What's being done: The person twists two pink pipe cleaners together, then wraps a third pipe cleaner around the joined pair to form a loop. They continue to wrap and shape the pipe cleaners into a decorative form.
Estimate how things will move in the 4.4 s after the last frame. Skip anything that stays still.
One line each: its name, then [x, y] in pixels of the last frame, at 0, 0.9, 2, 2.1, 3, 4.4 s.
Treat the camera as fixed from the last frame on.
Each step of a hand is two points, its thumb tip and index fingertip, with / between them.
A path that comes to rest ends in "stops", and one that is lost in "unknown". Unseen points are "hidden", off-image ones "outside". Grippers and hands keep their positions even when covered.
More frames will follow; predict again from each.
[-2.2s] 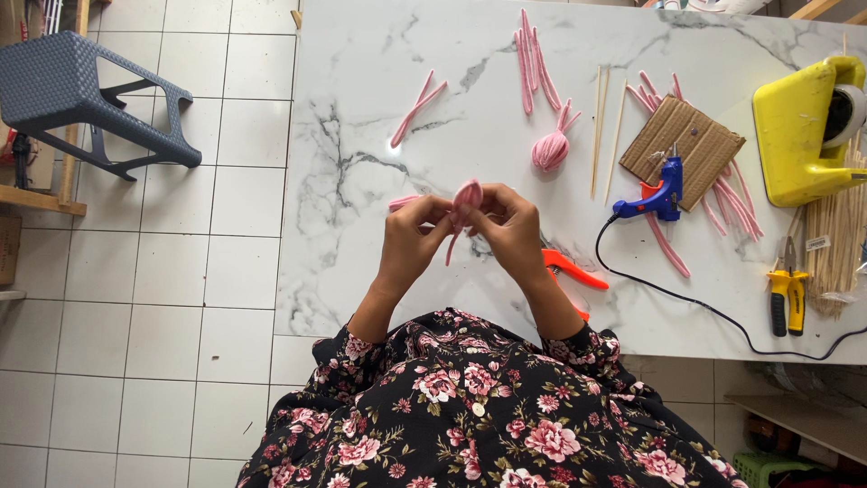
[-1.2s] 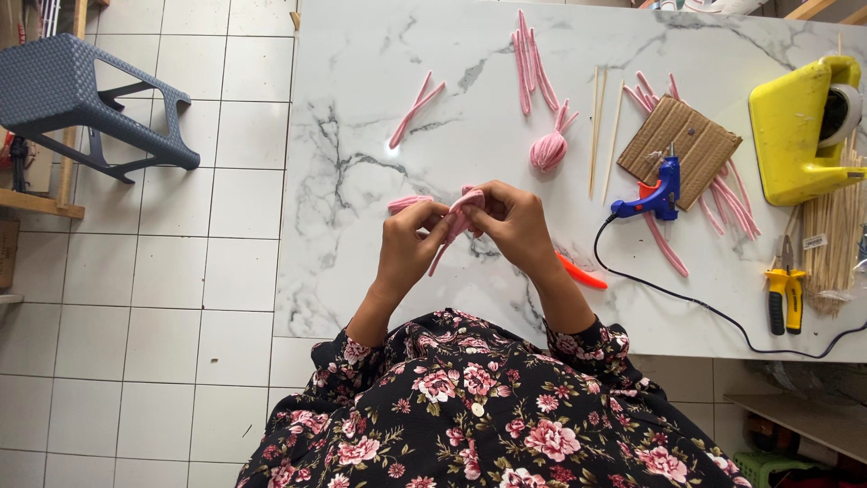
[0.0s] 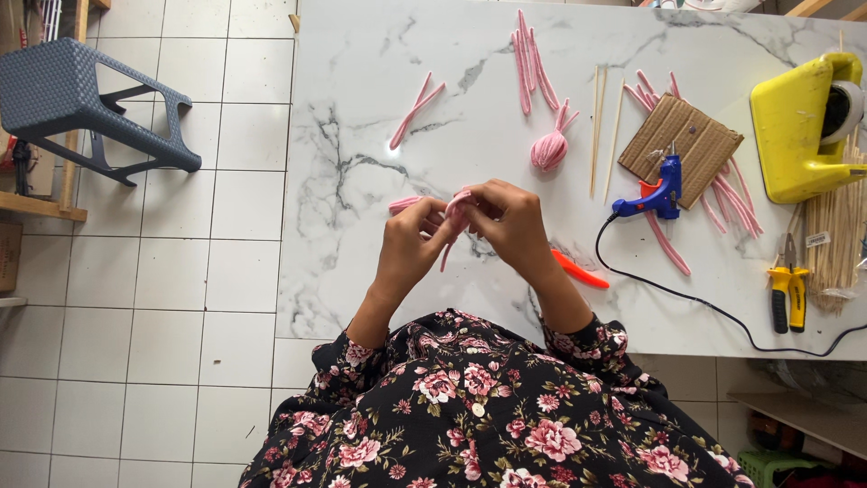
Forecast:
pink pipe cleaner petal with stem: [458, 209] [437, 195] [437, 212] [438, 214] [440, 201] [447, 225]
left hand: [458, 219]/[454, 214] [445, 199]/[437, 203] [444, 205]/[443, 197] [445, 205]/[442, 197] [433, 188]/[434, 178] [453, 234]/[447, 241]
right hand: [463, 205]/[460, 197] [445, 213]/[450, 202] [453, 215]/[453, 212] [457, 213]/[456, 211] [443, 219]/[445, 217] [451, 202]/[450, 201]

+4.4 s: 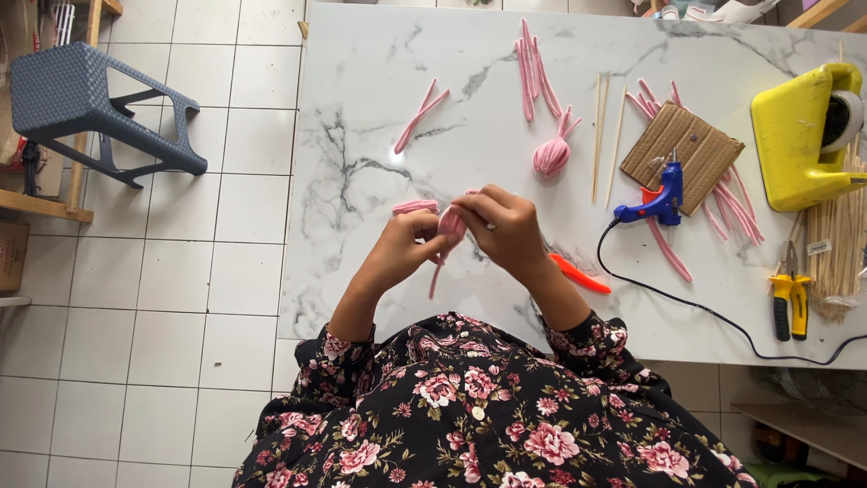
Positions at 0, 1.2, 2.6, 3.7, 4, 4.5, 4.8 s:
pink pipe cleaner petal with stem: [451, 229] [454, 219] [437, 193] [450, 199] [451, 197] stops
left hand: [457, 238]/[451, 245] [457, 233]/[457, 233] [447, 205]/[444, 205] [459, 211]/[453, 211] [460, 210]/[454, 210] [456, 215]/[454, 211] [455, 218]/[453, 216]

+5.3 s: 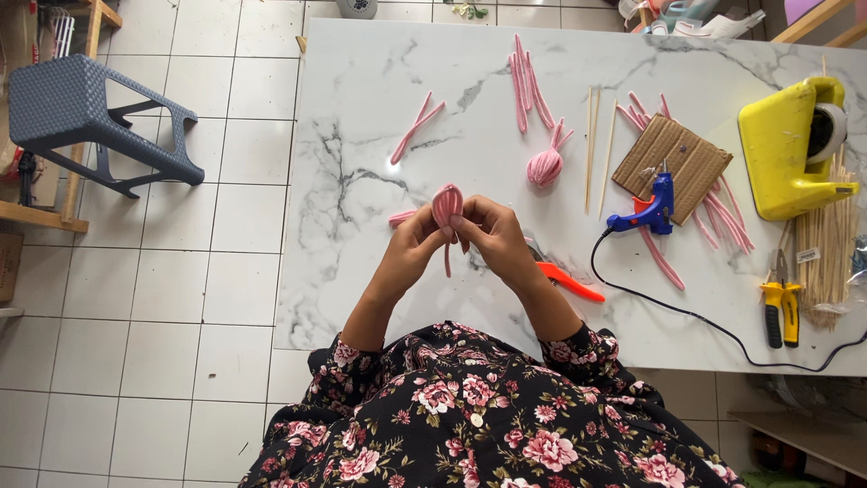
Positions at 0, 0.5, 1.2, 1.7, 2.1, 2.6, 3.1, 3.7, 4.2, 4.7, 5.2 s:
pink pipe cleaner petal with stem: [447, 207] [460, 231] [454, 219] [452, 225] [450, 224] [456, 230] [456, 243] [449, 231] [454, 233] stops
left hand: [457, 227]/[458, 224] [470, 249]/[468, 244] [465, 238]/[459, 234] [462, 244]/[452, 244] [461, 244]/[452, 244] [462, 251]/[457, 254] [466, 257]/[461, 261] [458, 248]/[456, 243] [456, 247]/[450, 248] [460, 246]/[452, 255] [466, 251]/[457, 258]
right hand: [448, 218]/[451, 223] [459, 230]/[464, 236] [459, 229]/[467, 207] [458, 220]/[466, 213] [459, 216]/[461, 214] [454, 224]/[460, 215] [456, 225]/[458, 225] [441, 235]/[445, 223] [450, 230]/[451, 213] [460, 223]/[459, 224] [458, 213]/[461, 214]

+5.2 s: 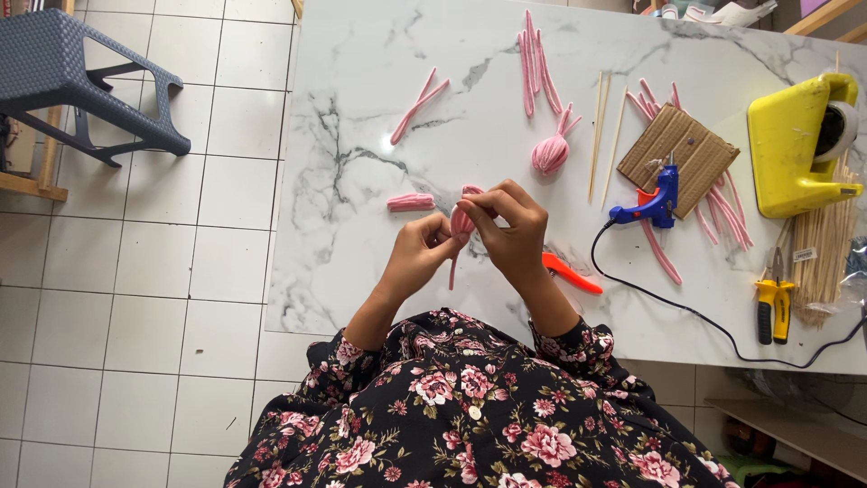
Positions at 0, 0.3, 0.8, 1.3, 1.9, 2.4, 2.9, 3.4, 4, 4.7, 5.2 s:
pink pipe cleaner petal with stem: [461, 222] [452, 218] [468, 243] [470, 247] [469, 239] [434, 197] [422, 204] [429, 201] [453, 201] [452, 199] [444, 200]
left hand: [467, 237]/[458, 243] [458, 240]/[450, 244] [468, 268]/[461, 268] [470, 272]/[463, 272] [473, 261]/[465, 263] [449, 206]/[446, 208] [443, 210]/[445, 196] [445, 204]/[441, 204] [460, 212]/[452, 188] [446, 209]/[444, 208] [440, 209]/[442, 211]
right hand: [462, 197]/[466, 199] [501, 178]/[471, 179] [469, 210]/[460, 221] [477, 223]/[461, 228] [471, 205]/[464, 216] [452, 209]/[453, 196] [445, 217]/[446, 207] [442, 216]/[446, 206] [450, 200]/[455, 196] [452, 198]/[458, 201] [448, 204]/[455, 208]

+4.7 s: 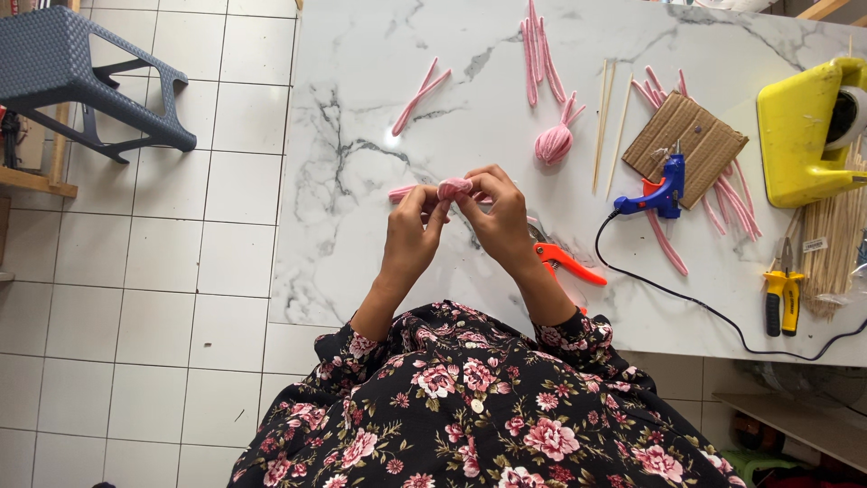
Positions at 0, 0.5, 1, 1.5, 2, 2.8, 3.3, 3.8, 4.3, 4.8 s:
pink pipe cleaner petal with stem: [454, 191] [446, 193] [449, 188] [445, 185] [437, 181] [426, 193] [428, 197] [428, 192] [430, 191] [433, 182]
left hand: [447, 201]/[446, 200] [442, 202]/[443, 204] [448, 203]/[445, 202] [448, 204]/[447, 202] [449, 198]/[445, 197] [433, 189]/[425, 185] [435, 181]/[430, 179] [440, 180]/[433, 181] [445, 181]/[435, 183] [450, 184]/[441, 176]

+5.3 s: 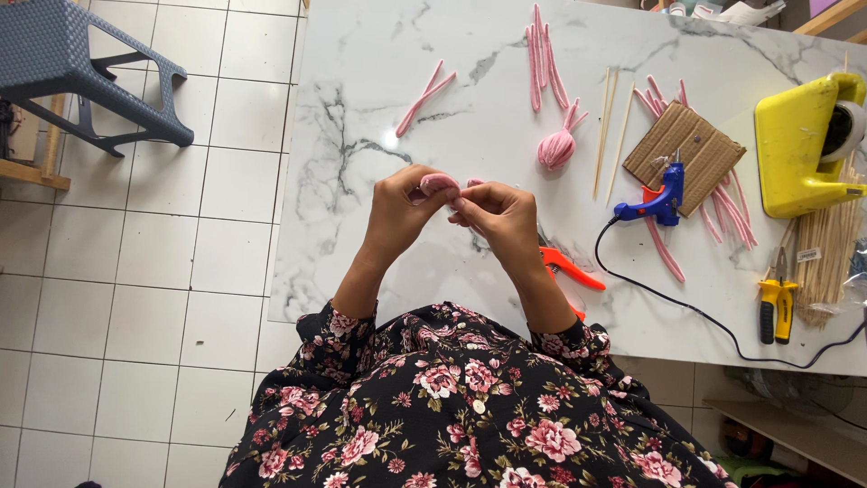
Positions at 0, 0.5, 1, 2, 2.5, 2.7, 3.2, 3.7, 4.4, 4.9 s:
left hand: [458, 193]/[453, 185] [460, 185]/[457, 171] [458, 171]/[449, 148] [466, 185]/[466, 177] [459, 186]/[462, 174] [462, 187]/[464, 174] [450, 170]/[453, 160] [452, 172]/[451, 162] [450, 167]/[449, 159] [441, 180]/[447, 174]
right hand: [455, 200]/[457, 192] [459, 194]/[464, 189] [464, 197]/[464, 198] [460, 205]/[461, 204] [461, 204]/[462, 202] [461, 205]/[461, 205] [461, 206]/[462, 206] [462, 203]/[462, 202] [463, 205]/[463, 205] [458, 213]/[459, 214]

